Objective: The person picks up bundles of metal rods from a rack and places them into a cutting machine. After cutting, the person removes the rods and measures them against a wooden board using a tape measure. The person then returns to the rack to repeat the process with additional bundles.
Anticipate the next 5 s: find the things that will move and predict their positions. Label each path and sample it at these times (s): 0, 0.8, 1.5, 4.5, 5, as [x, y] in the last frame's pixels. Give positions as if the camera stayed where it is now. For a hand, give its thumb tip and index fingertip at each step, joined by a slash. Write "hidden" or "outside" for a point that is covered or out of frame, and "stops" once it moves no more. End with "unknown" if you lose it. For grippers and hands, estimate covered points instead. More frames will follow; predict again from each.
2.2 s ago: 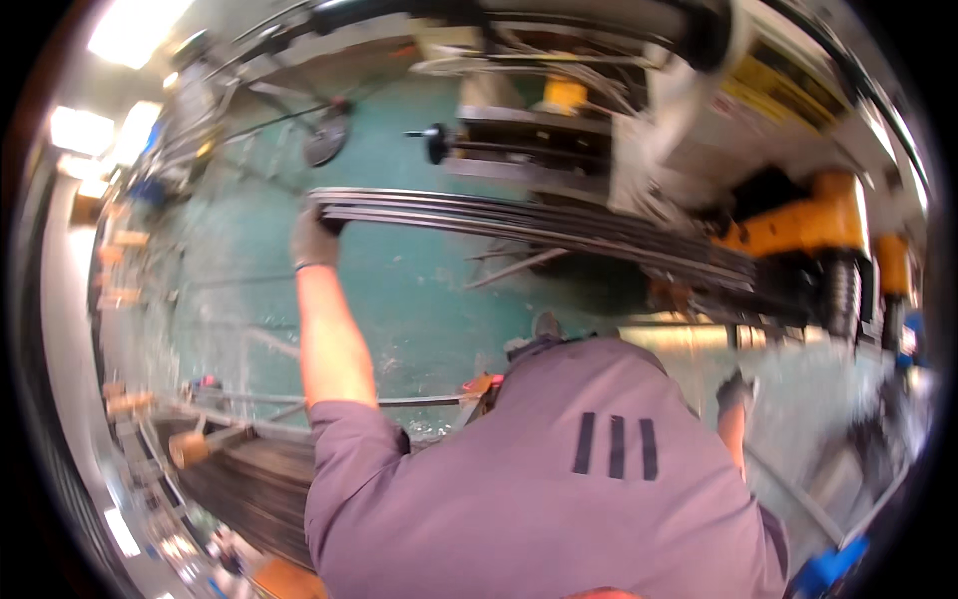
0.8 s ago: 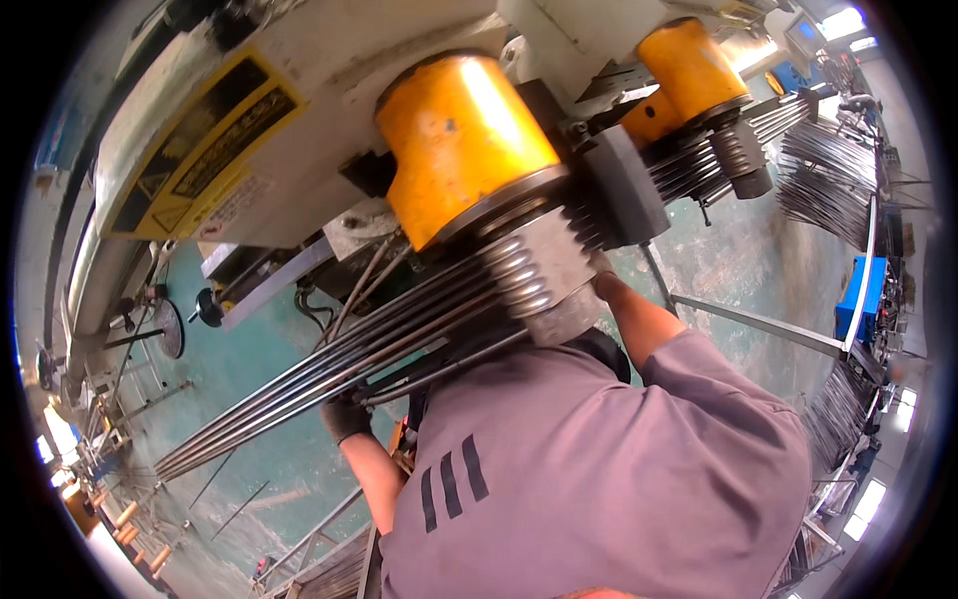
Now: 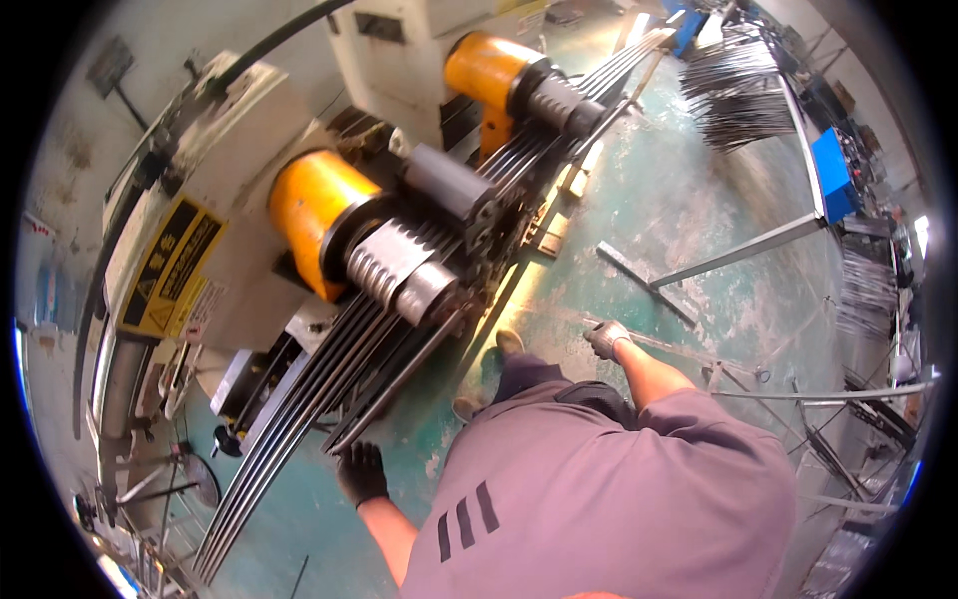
bundle of dark metal rods: [442, 240] [442, 240] [463, 192] hidden hidden
left hand: [348, 455]/[354, 440] [211, 471]/[209, 451] unknown
right hand: [585, 337]/[591, 343] [646, 136]/[643, 140] unknown

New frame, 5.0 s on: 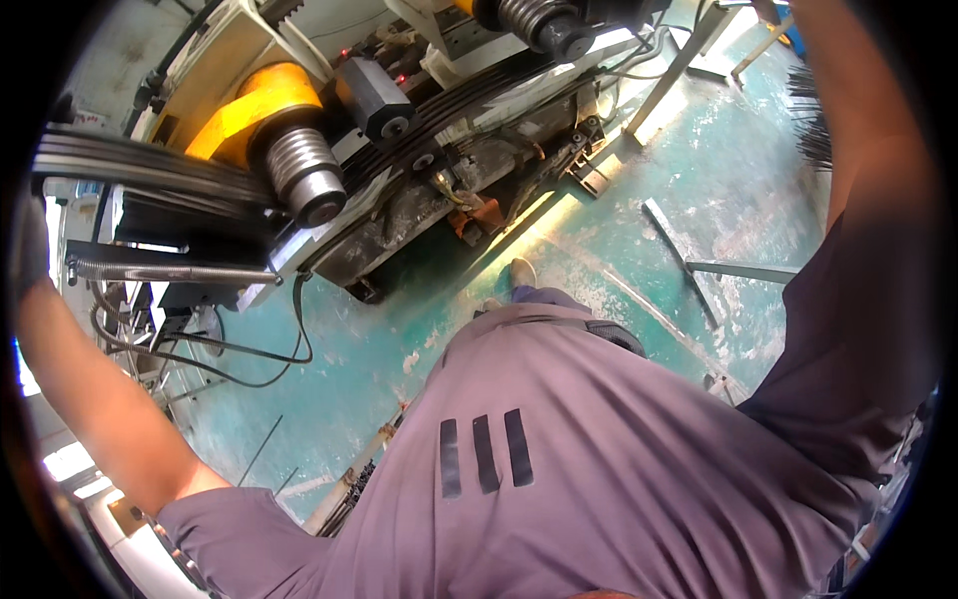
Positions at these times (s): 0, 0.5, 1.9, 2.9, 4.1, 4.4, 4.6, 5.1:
bundle of dark metal rods: hidden [563, 292] [709, 397] [689, 418] stops

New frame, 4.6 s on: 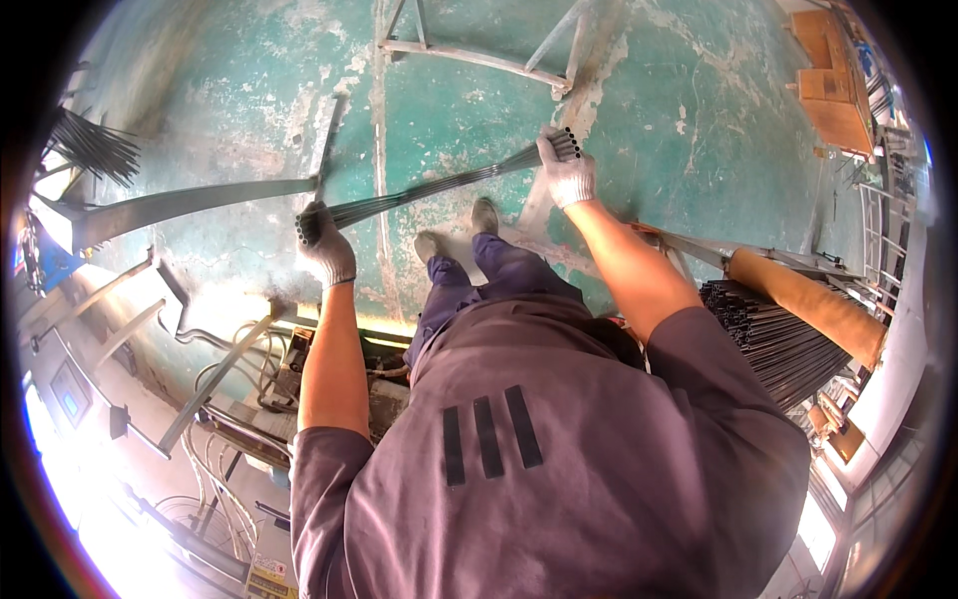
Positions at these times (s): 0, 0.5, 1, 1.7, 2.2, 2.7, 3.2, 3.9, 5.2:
bundle of dark metal rods: [451, 183] [440, 188] [426, 196] [439, 193] [438, 194] [505, 187] [432, 195] stops
single bent metal rod: hidden hidden hidden [427, 187] [435, 143] [369, 150] [378, 176] [403, 179] [431, 183]
left hand: [321, 208]/[320, 203] [329, 217]/[326, 211] [334, 227]/[330, 221] [337, 232]/[332, 223] [341, 239]/[337, 230] [348, 248]/[344, 241] [346, 253]/[352, 248] [355, 265]/[355, 258] [346, 243]/[342, 238]
right hand: [540, 140]/[543, 137] [545, 151]/[551, 147] [567, 155]/[580, 145] [588, 101]/[589, 100] [573, 74]/[571, 73] [385, 202]/[383, 191] [327, 271]/[336, 257] [525, 57]/[534, 52] [590, 149]/[599, 148]

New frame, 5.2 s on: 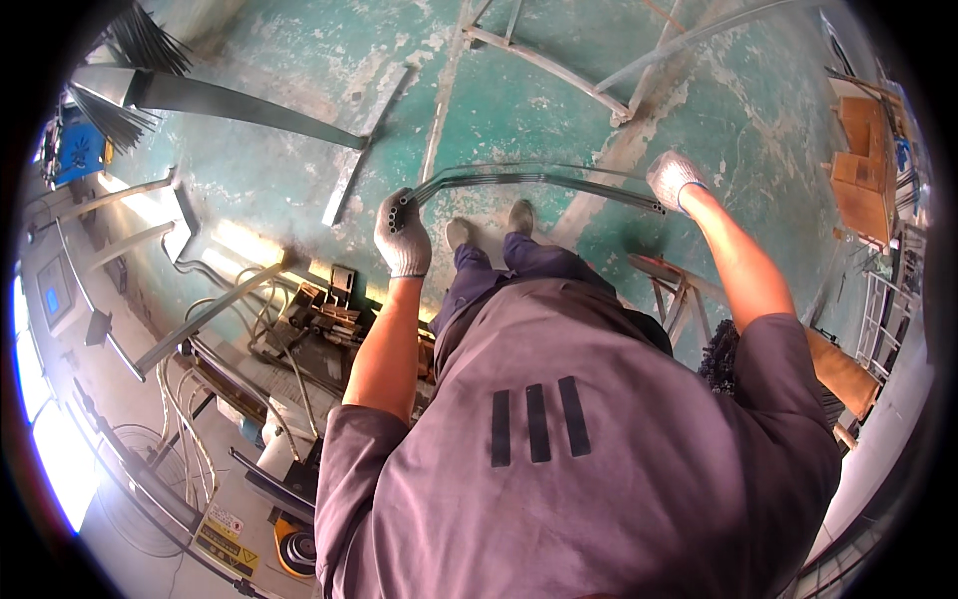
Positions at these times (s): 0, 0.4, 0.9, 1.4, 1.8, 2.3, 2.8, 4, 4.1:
bundle of dark metal rods: [501, 180] [505, 182] [503, 183] [505, 181] [507, 179] [525, 175] stops
left hand: [410, 198]/[406, 192] [409, 205]/[403, 195] [408, 204]/[403, 193] [408, 198]/[404, 189] [408, 194]/[405, 185] [403, 191]/[400, 181] [398, 187]/[399, 179] stops
right hand: [654, 175]/[660, 177] [647, 181]/[651, 181] [644, 185]/[649, 186] [644, 188]/[651, 187] [637, 191]/[656, 182] [631, 185]/[649, 176] [628, 184]/[637, 174] [632, 175]/[636, 169] [632, 175]/[636, 169]

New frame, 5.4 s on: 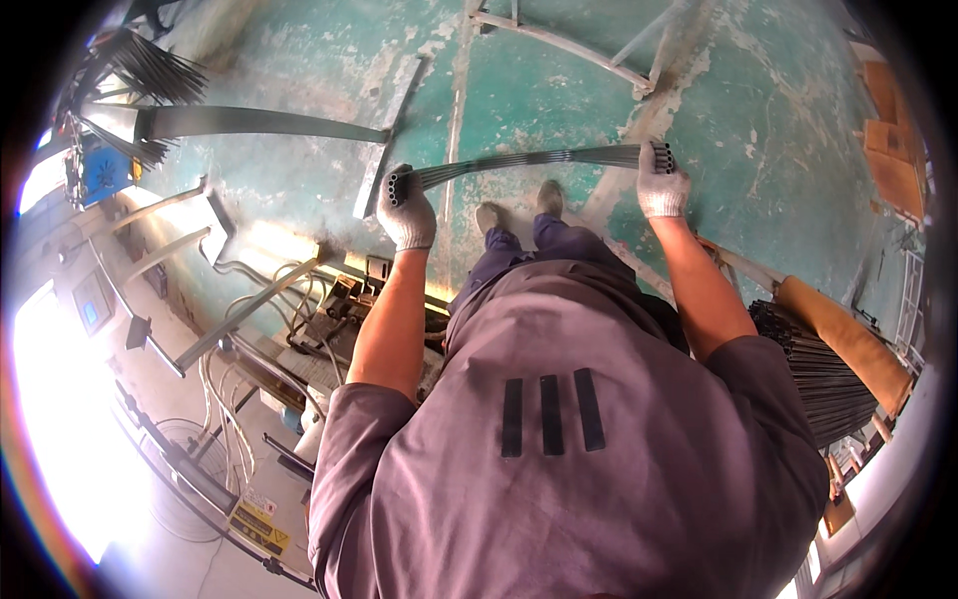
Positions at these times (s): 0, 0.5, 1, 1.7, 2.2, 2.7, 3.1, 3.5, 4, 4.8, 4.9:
right hand: [643, 144]/[647, 144] [646, 151]/[645, 145] [639, 147]/[645, 143] [644, 144]/[649, 151] [639, 150]/[643, 146] [638, 154]/[641, 151] [642, 162]/[646, 161] [640, 164]/[646, 160] [640, 155]/[646, 150] stops

